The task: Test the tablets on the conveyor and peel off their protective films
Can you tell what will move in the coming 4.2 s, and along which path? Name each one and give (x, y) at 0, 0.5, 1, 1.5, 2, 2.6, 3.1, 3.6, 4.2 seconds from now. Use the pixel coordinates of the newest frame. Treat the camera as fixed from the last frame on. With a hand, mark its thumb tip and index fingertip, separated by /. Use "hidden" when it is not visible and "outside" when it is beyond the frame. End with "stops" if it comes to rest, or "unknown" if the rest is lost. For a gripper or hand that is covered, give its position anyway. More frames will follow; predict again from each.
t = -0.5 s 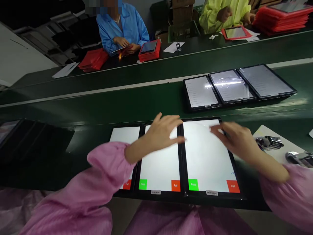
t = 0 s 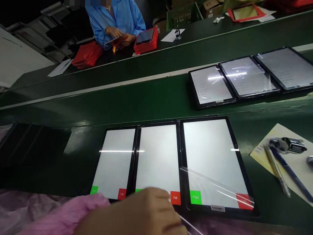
clear protective film: (215, 193) (207, 172) (204, 103) (211, 105) (214, 111) (209, 130) (206, 165) stops
clear protective film: (158, 162) (158, 162) (158, 162) (158, 162) (159, 158) (159, 172) (156, 172) (153, 172) (159, 109)
left hand: outside/(175, 232) (177, 137)/(186, 136) (178, 209)/(169, 208) (174, 203)/(163, 201) (176, 121)/(175, 123) (162, 147)/(161, 148) unknown

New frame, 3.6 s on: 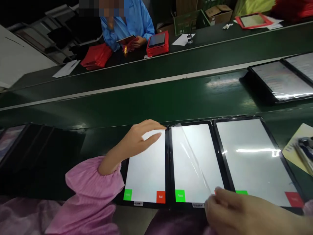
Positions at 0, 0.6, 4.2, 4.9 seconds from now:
clear protective film: (191, 171) (195, 107) (213, 154) (213, 154)
clear protective film: (148, 166) (147, 165) (119, 202) (124, 138)
left hand: (159, 134)/(164, 132) (166, 128)/(163, 127) (62, 206)/(66, 204) (129, 132)/(138, 122)
right hand: (210, 224)/(221, 226) (210, 106)/(217, 102) (176, 183)/(161, 185) (152, 124)/(157, 124)

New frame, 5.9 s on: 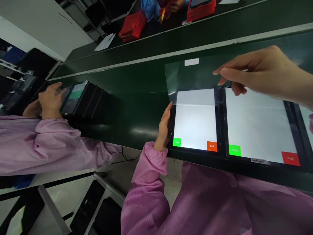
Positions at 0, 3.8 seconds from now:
clear protective film: (191, 82) (187, 122)
left hand: (170, 110)/(174, 102) (167, 136)/(159, 127)
right hand: (219, 73)/(215, 78) outside

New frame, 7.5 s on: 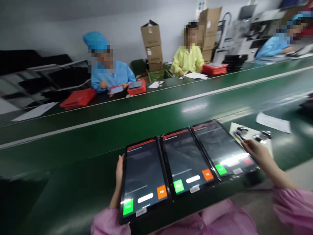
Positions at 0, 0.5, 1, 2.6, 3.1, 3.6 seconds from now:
clear protective film: (223, 148) (222, 152) (222, 149) (200, 138) stops
clear protective film: (143, 178) (144, 176) (144, 173) stops
left hand: (123, 151)/(132, 154) (123, 153)/(133, 152) (119, 152)/(130, 153) (120, 185)/(124, 175) (118, 200)/(127, 186) (144, 155)/(149, 147)

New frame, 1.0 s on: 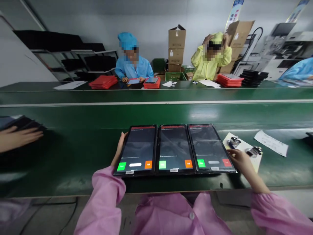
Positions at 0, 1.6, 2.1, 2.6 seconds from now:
clear protective film: (208, 148) (185, 127) stops
clear protective film: (138, 149) (137, 143) stops
left hand: (123, 128)/(131, 131) (118, 148)/(123, 143) (115, 158)/(123, 151) (141, 132)/(147, 128)

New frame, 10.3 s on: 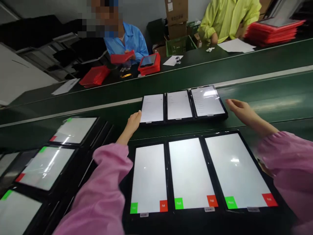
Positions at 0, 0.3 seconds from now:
left hand: (144, 109)/(147, 117) (189, 137)/(188, 139)
right hand: (224, 104)/(222, 106) (229, 132)/(230, 133)

